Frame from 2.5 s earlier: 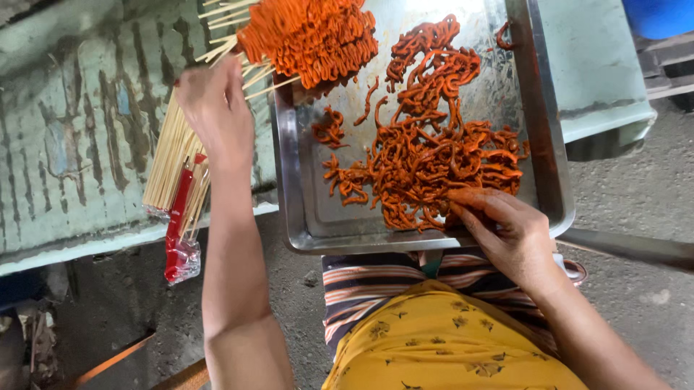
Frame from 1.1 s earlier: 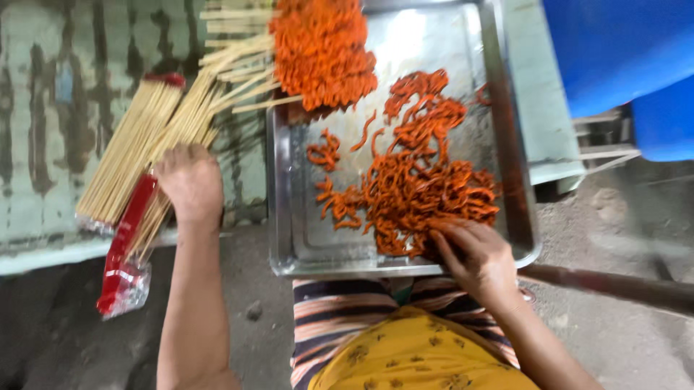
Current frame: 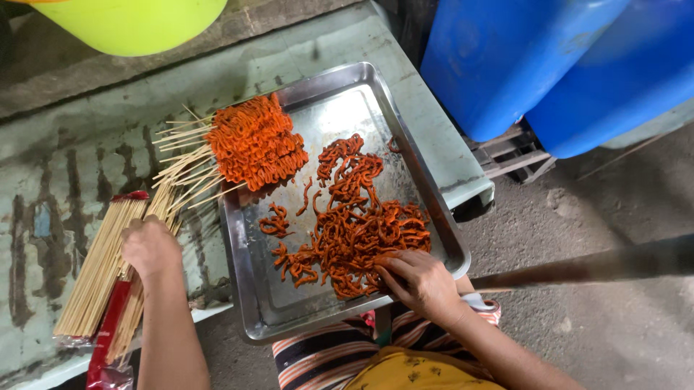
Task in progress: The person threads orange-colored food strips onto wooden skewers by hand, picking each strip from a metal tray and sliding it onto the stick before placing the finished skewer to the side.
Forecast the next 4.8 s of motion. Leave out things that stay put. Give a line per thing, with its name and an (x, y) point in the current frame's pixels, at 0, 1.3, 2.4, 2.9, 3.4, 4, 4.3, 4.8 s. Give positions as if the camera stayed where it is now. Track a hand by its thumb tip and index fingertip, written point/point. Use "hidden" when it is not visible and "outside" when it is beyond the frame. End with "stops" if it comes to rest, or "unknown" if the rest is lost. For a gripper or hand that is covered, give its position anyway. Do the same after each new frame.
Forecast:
wooden skewer: hidden (141, 275) (265, 289) stops
long orange food strip: hidden hidden (367, 179) (356, 184) (384, 250) (436, 246) (456, 216) (467, 207)
left hand: (160, 227)/(154, 228) (74, 259)/(99, 245) (258, 280)/(268, 272) stops
right hand: (381, 272)/(381, 261) (376, 267)/(375, 257) (348, 149)/(345, 146) (365, 180)/(363, 176) (428, 282)/(414, 271) (486, 293)/(471, 273) (468, 285)/(454, 266) (436, 258)/(422, 242)

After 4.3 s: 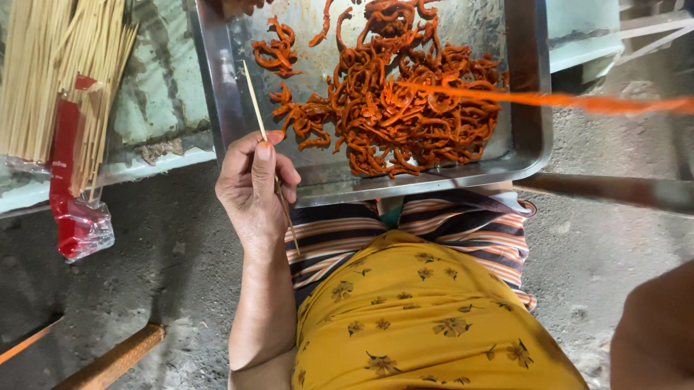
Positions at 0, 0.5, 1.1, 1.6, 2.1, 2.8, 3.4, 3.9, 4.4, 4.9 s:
wooden skewer: (271, 157) (270, 161) (268, 159) (269, 156) (274, 156) (359, 164) (372, 179) (369, 179) (361, 173) (361, 177)
long orange food strip: (569, 102) (625, 87) (377, 92) (382, 102) (385, 108) (515, 109) (456, 130) (458, 134) (448, 126) (447, 128)
left hand: (265, 145)/(277, 137) (264, 148)/(276, 139) (267, 153)/(273, 139) (267, 150)/(274, 136) (274, 151)/(279, 136) (354, 176)/(357, 149) (381, 183)/(394, 153) (379, 182)/(395, 151) (371, 175)/(386, 143) (370, 178)/(388, 144)
right hand: (545, 201)/(533, 173) (527, 160)/(512, 133) (412, 127)/(396, 99) (425, 134)/(408, 109) (439, 123)/(447, 112) (552, 100)/(556, 87) (469, 105)/(457, 96) (462, 108)/(449, 100) (461, 111)/(447, 97) (452, 117)/(448, 100)

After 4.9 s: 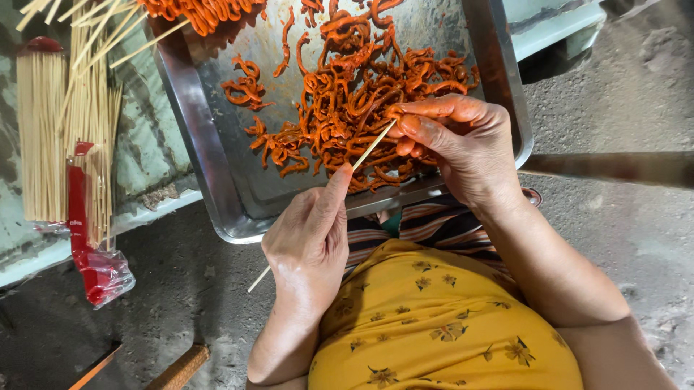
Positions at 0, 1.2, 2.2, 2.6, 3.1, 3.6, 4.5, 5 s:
wooden skewer: (325, 202) (327, 200) (341, 196) (322, 188) (331, 194) stops
long orange food strip: (412, 134) (409, 132) (404, 148) (391, 132) (406, 125) (405, 128) (398, 133) (405, 131)
left hand: (341, 198)/(341, 168) (341, 195)/(341, 168) (351, 191)/(349, 168) (328, 187)/(320, 169) (339, 191)/(333, 175) (350, 189)/(344, 172) (343, 189)/(338, 170) (349, 187)/(349, 167)
right hand: (415, 123)/(409, 106) (420, 113)/(409, 107) (409, 131)/(407, 118) (415, 151)/(412, 128) (434, 112)/(431, 104) (423, 119)/(421, 106) (425, 119)/(409, 108) (426, 111)/(408, 114)

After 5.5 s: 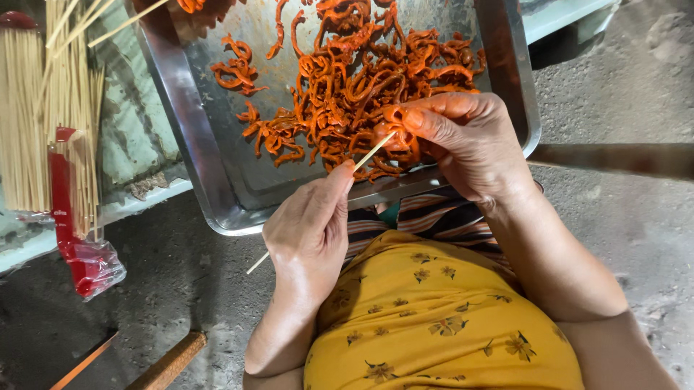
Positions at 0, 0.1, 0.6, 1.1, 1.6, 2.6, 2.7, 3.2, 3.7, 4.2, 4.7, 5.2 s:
wooden skewer: (330, 194) (332, 191) (335, 183) (326, 185) (327, 189) (328, 192) (327, 191) (320, 191) (338, 186) (351, 181) (340, 161) (345, 166)
long orange food strip: (400, 134) (402, 134) (388, 122) (381, 127) (396, 123) (394, 122) (395, 122) (390, 127) (396, 121) (410, 105) (374, 116) (385, 119)
left hand: (348, 185)/(345, 164) (349, 184)/(346, 164) (344, 175)/(337, 161) (332, 182)/(324, 166) (343, 182)/(337, 168) (342, 179)/(336, 165) (342, 179)/(336, 165) (338, 180)/(334, 162) (355, 174)/(348, 159) (352, 191)/(350, 166) (327, 188)/(322, 168) (333, 187)/(327, 169)
right hand: (421, 118)/(410, 108) (420, 119)/(409, 111) (400, 144)/(388, 120) (454, 104)/(456, 92) (429, 104)/(422, 90) (424, 107)/(409, 90) (423, 109)/(411, 92) (420, 121)/(413, 100) (421, 106)/(404, 93) (429, 88)/(411, 79) (393, 147)/(388, 111) (448, 87)/(449, 73)

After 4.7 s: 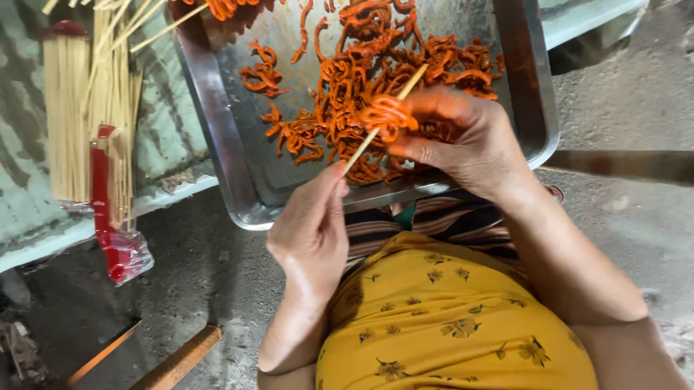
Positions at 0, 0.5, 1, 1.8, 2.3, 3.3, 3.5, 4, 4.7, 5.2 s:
wooden skewer: (354, 158) (358, 163) (359, 168) (346, 174) (346, 174) (361, 169) (355, 158) (363, 168) (358, 171) (351, 179)
long orange food strip: (388, 116) (399, 119) (407, 117) (403, 114) (406, 114) (414, 115) (394, 107) (404, 119) stops
left hand: (340, 184)/(336, 164) (347, 183)/(341, 165) (354, 186)/(347, 167) (343, 186)/(339, 168) (343, 185)/(340, 166) (354, 186)/(348, 168) (343, 179)/(337, 161) (352, 185)/(347, 170) (351, 185)/(346, 167) (345, 192)/(344, 170)
right hand: (406, 147)/(402, 111) (462, 88)/(463, 75) (455, 80)/(448, 66) (460, 81)/(446, 71) (455, 79)/(439, 76) (444, 103)/(431, 93) (467, 104)/(461, 88) (455, 86)/(452, 68) (445, 107)/(441, 83) (450, 106)/(447, 97)

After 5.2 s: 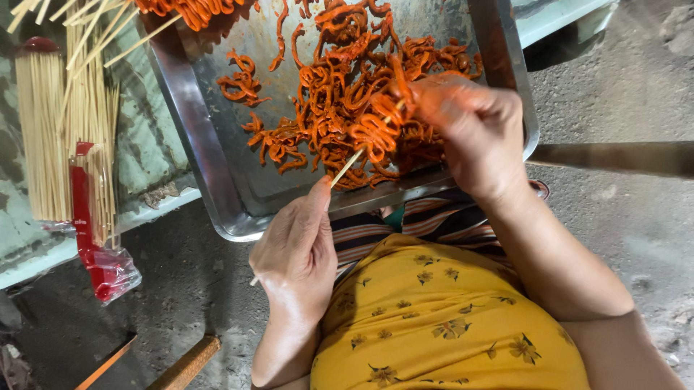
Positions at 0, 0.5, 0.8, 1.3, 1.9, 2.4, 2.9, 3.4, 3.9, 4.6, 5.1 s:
wooden skewer: (330, 188) (333, 189) (335, 194) (329, 189) (330, 186) (342, 176) (347, 176) (347, 180) (344, 179) (343, 177) (350, 174)
long orange food strip: (380, 126) (381, 130) (390, 137) (381, 129) (380, 130) (385, 122) (387, 124) (391, 126) (390, 122) (392, 122) (391, 117)
left hand: (326, 201)/(321, 180) (329, 198)/(322, 181) (328, 204)/(323, 188) (325, 200)/(319, 185) (323, 198)/(319, 183) (333, 190)/(327, 174) (340, 192)/(334, 177) (341, 193)/(335, 180) (340, 192)/(334, 177) (340, 189)/(334, 174) (346, 187)/(339, 170)
right hand: (424, 109)/(420, 99) (416, 115)/(413, 104) (432, 92)/(405, 91) (430, 100)/(420, 82) (426, 106)/(425, 89) (434, 99)/(423, 74) (435, 93)/(422, 85) (440, 89)/(423, 80) (439, 91)/(432, 88) (424, 109)/(418, 98) (420, 91)/(395, 77)

